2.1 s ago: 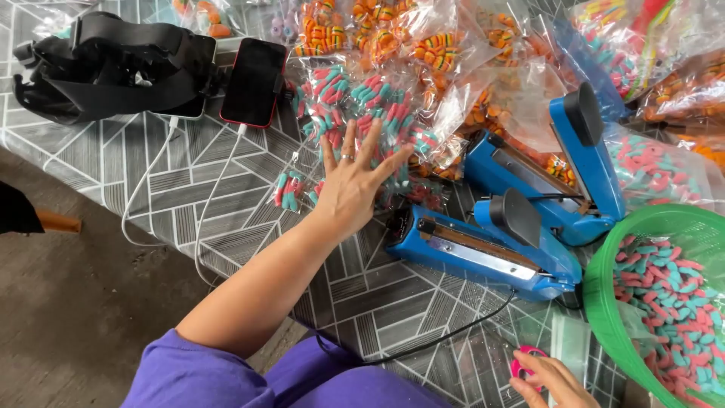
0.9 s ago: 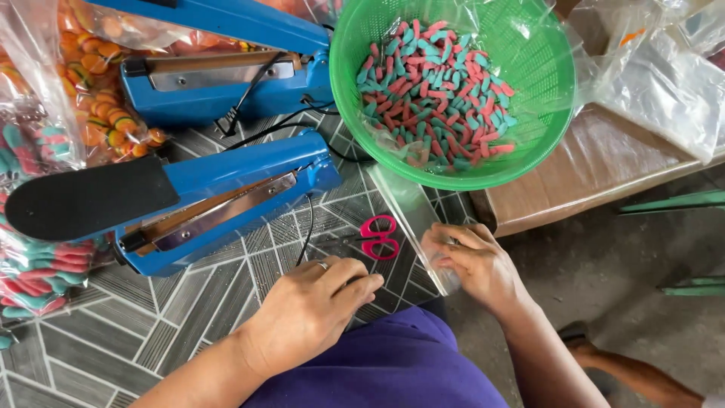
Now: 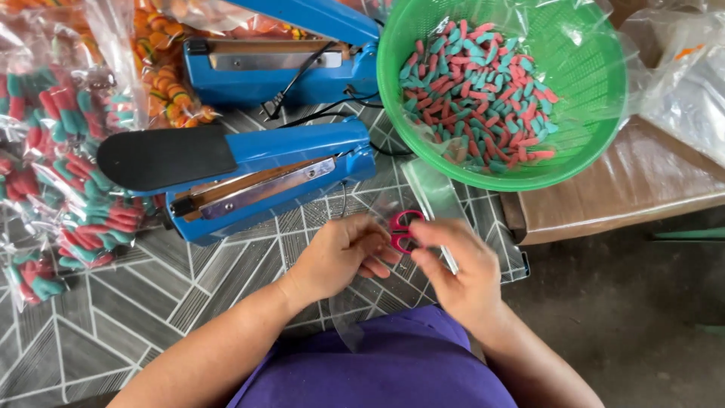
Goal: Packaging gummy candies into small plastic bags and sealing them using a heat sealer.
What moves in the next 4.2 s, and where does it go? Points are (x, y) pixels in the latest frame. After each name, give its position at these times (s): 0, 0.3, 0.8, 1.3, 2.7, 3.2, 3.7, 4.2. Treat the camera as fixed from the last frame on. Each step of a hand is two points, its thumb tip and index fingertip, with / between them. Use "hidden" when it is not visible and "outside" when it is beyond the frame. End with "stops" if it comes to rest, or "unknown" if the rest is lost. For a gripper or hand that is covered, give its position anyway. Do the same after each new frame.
small clear plastic bag: (360, 272) (356, 276) (353, 269) (397, 224) (336, 266) (336, 259) (339, 260) (343, 258)
left hand: (378, 239)/(391, 245) (386, 262)/(389, 261) (359, 238)/(363, 250) (335, 240)/(334, 233) (358, 242)/(352, 263) (348, 239)/(355, 249) (352, 238)/(360, 238) (353, 238)/(361, 232)
right hand: (412, 250)/(411, 228) (387, 228)/(391, 230) (369, 240)/(376, 240) (494, 209)/(491, 208) (433, 210)/(432, 197) (495, 128)/(487, 120) (489, 106)/(482, 105) (481, 135)/(446, 128)

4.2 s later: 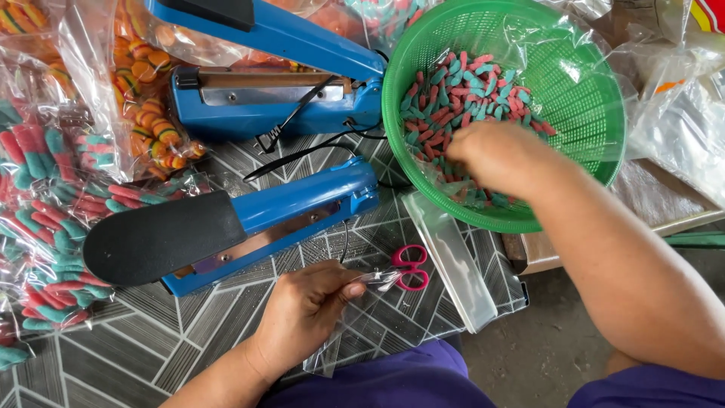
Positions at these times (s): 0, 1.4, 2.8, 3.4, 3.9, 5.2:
right hand: (483, 168)/(447, 159) (490, 124)/(467, 107) (500, 113)/(494, 99) (494, 114)/(491, 100) (494, 106)/(492, 97) (485, 111)/(486, 99)

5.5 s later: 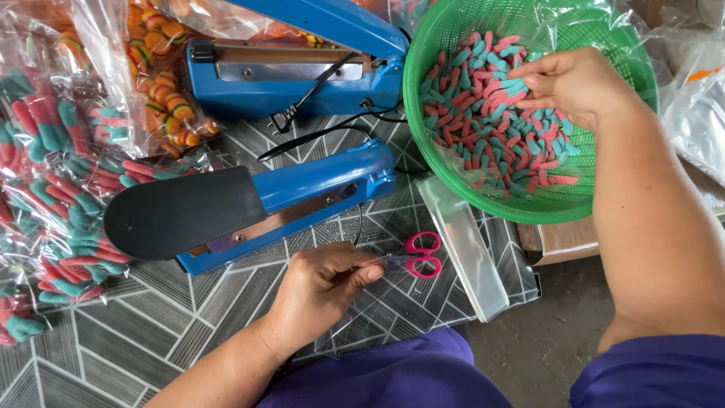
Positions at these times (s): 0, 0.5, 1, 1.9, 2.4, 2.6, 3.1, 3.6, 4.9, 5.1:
small clear plastic bag: (365, 290) (365, 289) (364, 289) (367, 286) (353, 291) (350, 299) (343, 309) (344, 303) stops
bunch of pink and blue gummy worms: (507, 91) (506, 92) (503, 90) (506, 88) (523, 83) (501, 147) (405, 239) (406, 247) (396, 257) (388, 244)
left hand: (379, 272)/(381, 269) (379, 271)/(381, 268) (379, 269)/(381, 268) (380, 269)/(382, 268) (373, 266)/(375, 266) (367, 267)/(378, 274) (366, 279)/(381, 300) (364, 274)/(383, 247) (361, 277)/(379, 278) (363, 279)/(378, 281)
right hand: (530, 88)/(514, 79) (520, 87)/(522, 75) (514, 92)/(516, 71) (512, 84)/(512, 75) (537, 82)/(536, 62) (525, 138)/(526, 105) (430, 238)/(420, 211) (432, 244)/(418, 219) (421, 250)/(407, 227) (412, 235)/(396, 212)

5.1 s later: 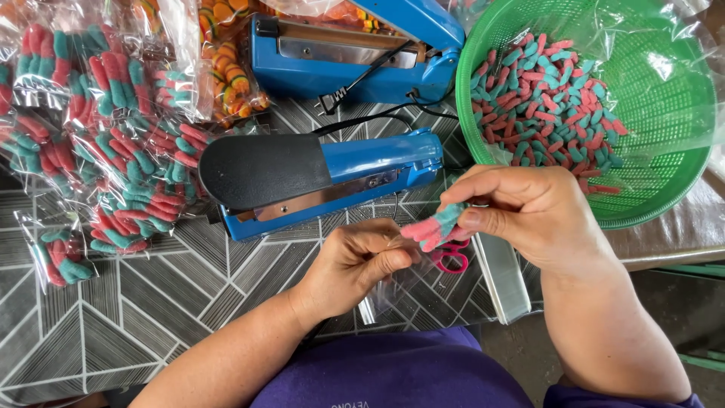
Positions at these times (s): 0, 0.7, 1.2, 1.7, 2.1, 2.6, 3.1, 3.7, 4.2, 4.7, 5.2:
bunch of pink and blue gummy worms: (435, 228) (434, 230) (465, 215) (440, 226) (444, 244) (439, 235) (439, 232) (438, 232) (433, 235) (425, 231) (410, 231)
left hand: (408, 258)/(418, 263) (404, 246)/(387, 263) (403, 242)/(410, 244) (407, 244)/(404, 272) (408, 250)/(412, 270) (410, 254)/(425, 236) (408, 249)/(416, 219) (415, 242)/(419, 219) (416, 242)/(415, 234) (418, 255)/(421, 238) (405, 246)/(414, 226)
right hand: (461, 221)/(447, 197) (455, 227)/(446, 212) (491, 212)/(477, 194) (463, 225)/(455, 207) (472, 244)/(469, 242) (461, 229)/(446, 214) (462, 229)/(461, 217) (448, 223)/(440, 217) (447, 224)/(443, 216) (434, 228)/(425, 210) (455, 211)/(433, 190)

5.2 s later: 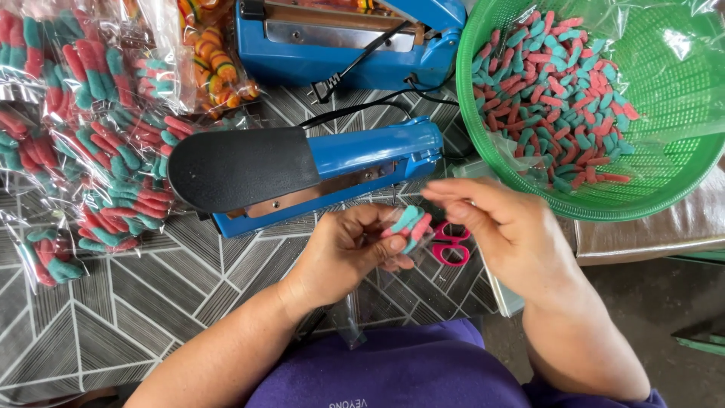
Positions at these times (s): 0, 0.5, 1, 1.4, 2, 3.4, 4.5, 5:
small clear plastic bag: (376, 274) (375, 274) (380, 280) (381, 279) (379, 277) (379, 276) (392, 265) (396, 261)
bunch of pink and blue gummy worms: (409, 227) (406, 223) (418, 241) (420, 239) (417, 236) (407, 242) (411, 240) (413, 239)
left hand: (404, 243)/(413, 222) (400, 243)/(408, 223) (411, 265)/(426, 231) (411, 264)/(426, 230) (412, 261)/(425, 227) (411, 249)/(414, 202) (405, 260)/(418, 216) (415, 264)/(424, 232)
right hand: (456, 207)/(432, 185) (465, 214)/(462, 206) (474, 210)/(453, 212) (480, 203)/(455, 211) (439, 221)/(430, 214) (407, 218)/(405, 214) (424, 236)/(418, 222) (420, 233)/(416, 225)

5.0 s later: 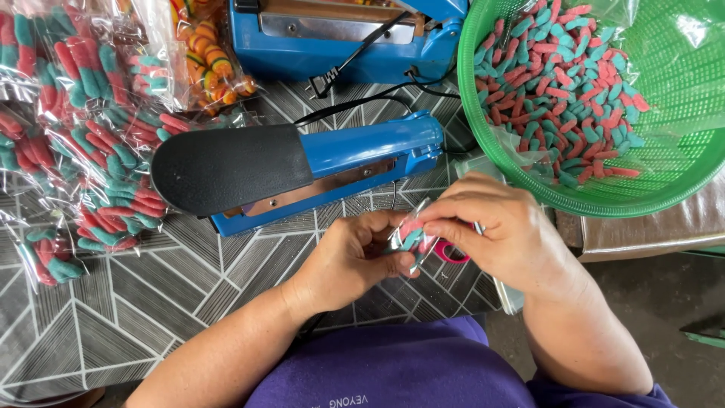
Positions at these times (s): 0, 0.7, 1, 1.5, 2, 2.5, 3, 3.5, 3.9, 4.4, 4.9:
small clear plastic bag: (397, 258) (414, 253) (442, 262) (442, 272) (384, 298) (288, 307) (301, 230) (316, 210) stops
bunch of pink and blue gummy worms: (413, 236) (419, 250) (442, 262) (438, 275) (380, 309) (290, 316) (300, 233) (317, 214) stops
left hand: (416, 261)/(426, 228) (419, 277)/(435, 248) (419, 274)/(436, 253) (428, 301)/(444, 246) (394, 308)/(401, 295) (293, 263)/(312, 280) (327, 243)/(332, 242) (329, 231)/(335, 232) (325, 228)/(338, 224) stops
right hand: (421, 230)/(417, 221) (448, 243)/(441, 226) (516, 293)/(497, 262) (517, 326)/(511, 300) (425, 318)/(402, 319) (309, 346)/(277, 326) (310, 316)/(276, 202) (368, 193)/(342, 160) (254, 128)/(267, 62) (266, 121)/(270, 63) (270, 117)/(271, 74)

